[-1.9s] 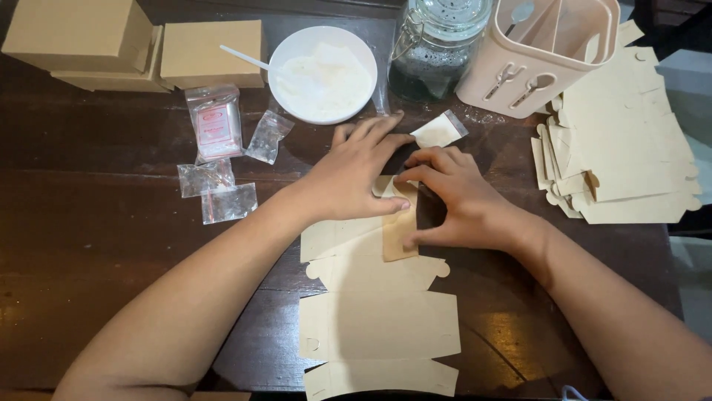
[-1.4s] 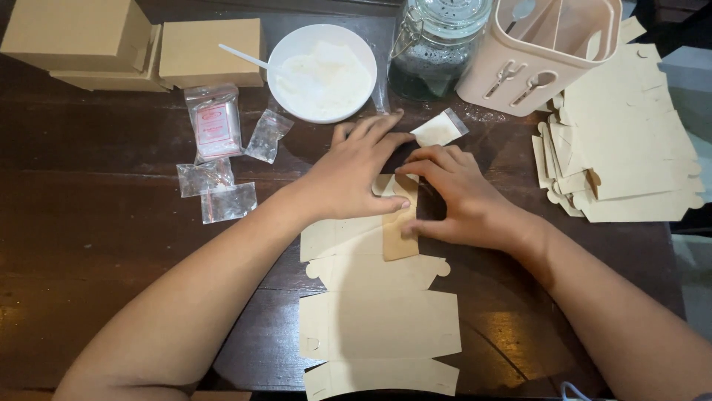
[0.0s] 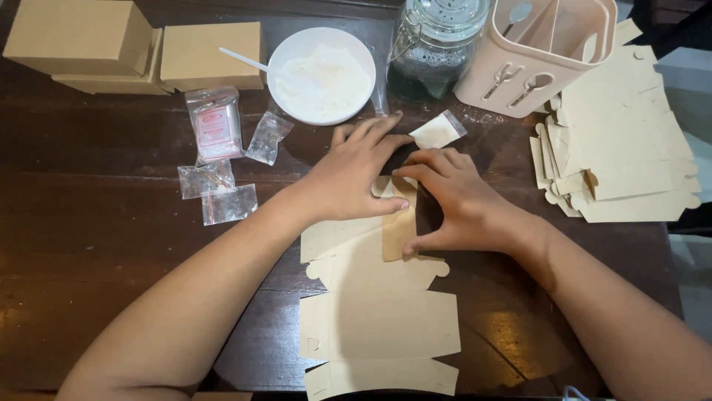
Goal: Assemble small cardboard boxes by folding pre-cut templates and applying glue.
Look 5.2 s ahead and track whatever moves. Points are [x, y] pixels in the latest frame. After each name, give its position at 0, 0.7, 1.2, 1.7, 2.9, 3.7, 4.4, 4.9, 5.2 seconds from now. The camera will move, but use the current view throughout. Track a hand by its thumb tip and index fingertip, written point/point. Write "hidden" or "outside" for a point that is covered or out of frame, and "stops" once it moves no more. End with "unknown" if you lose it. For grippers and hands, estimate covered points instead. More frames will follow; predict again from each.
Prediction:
right hand: [404, 259]/[399, 176] [403, 255]/[399, 177] [403, 263]/[398, 177] [401, 240]/[398, 177] [405, 218]/[400, 178] [403, 240]/[399, 179] [403, 227]/[399, 179] [403, 219]/[398, 178] [405, 239]/[399, 179]

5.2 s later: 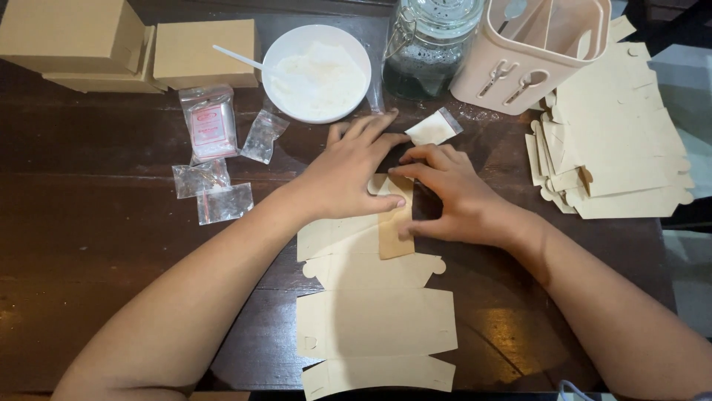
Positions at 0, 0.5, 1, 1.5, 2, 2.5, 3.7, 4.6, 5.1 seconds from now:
right hand: [401, 237]/[395, 176] [398, 234]/[393, 177] [398, 229]/[393, 177] [399, 226]/[393, 176] [401, 219]/[396, 177] [402, 206]/[396, 175] [405, 208]/[396, 177] [407, 235]/[397, 178] [409, 224]/[395, 178]

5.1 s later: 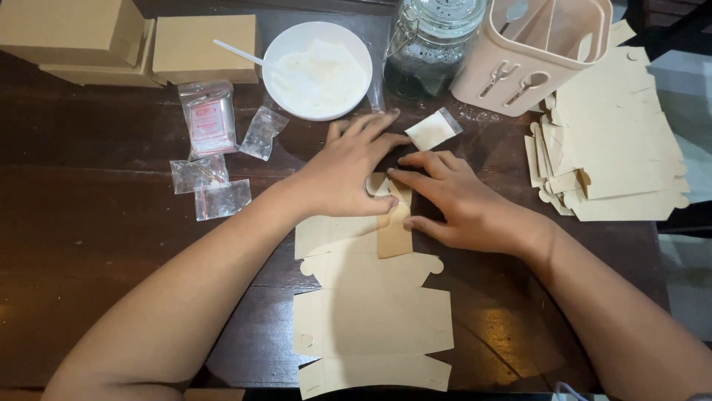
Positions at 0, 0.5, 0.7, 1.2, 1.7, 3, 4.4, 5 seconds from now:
right hand: [407, 224]/[394, 177] [408, 257]/[393, 179] [402, 229]/[391, 178] [403, 223]/[392, 179] [405, 223]/[391, 179] [403, 224]/[390, 180] [404, 226]/[391, 182] [407, 218]/[391, 179]

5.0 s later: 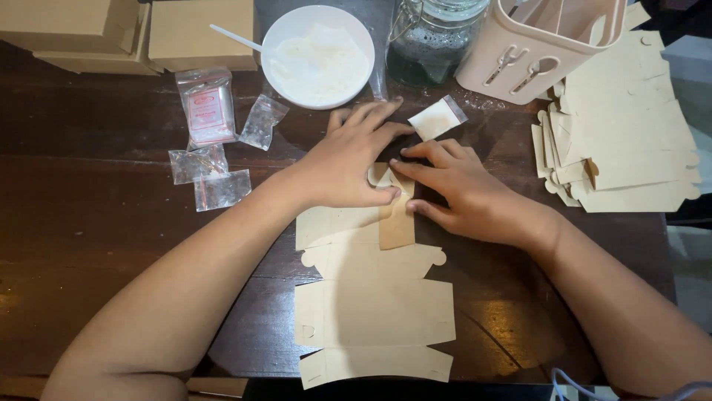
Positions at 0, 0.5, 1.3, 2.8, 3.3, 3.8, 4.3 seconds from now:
right hand: [410, 208]/[394, 169] [410, 214]/[396, 170] [412, 210]/[395, 169] [409, 218]/[395, 169] [404, 222]/[397, 172] [406, 230]/[396, 170] [407, 223]/[399, 170]

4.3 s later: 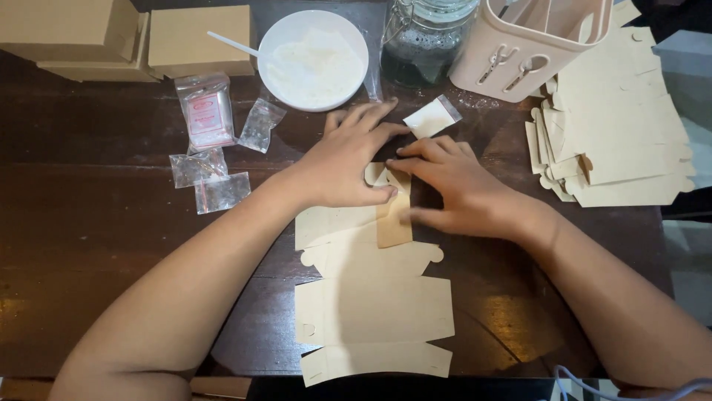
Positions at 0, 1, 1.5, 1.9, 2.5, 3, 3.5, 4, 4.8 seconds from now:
right hand: [405, 222]/[396, 170] [406, 204]/[394, 170] [406, 204]/[393, 171] [404, 213]/[392, 171] [406, 202]/[392, 169] [406, 210]/[393, 172] [406, 236]/[394, 170] [407, 239]/[393, 169] [405, 203]/[396, 170]

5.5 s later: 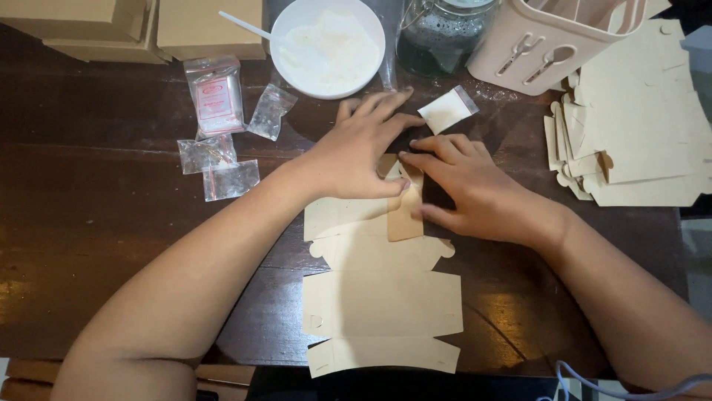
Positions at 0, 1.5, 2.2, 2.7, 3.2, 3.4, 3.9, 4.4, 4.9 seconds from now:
right hand: [415, 214]/[406, 164] [418, 196]/[409, 164] [417, 202]/[407, 164] [418, 198]/[407, 164] [414, 197]/[408, 165] [414, 210]/[409, 165] [413, 207]/[410, 166] [417, 194]/[410, 164] [415, 197]/[410, 165]

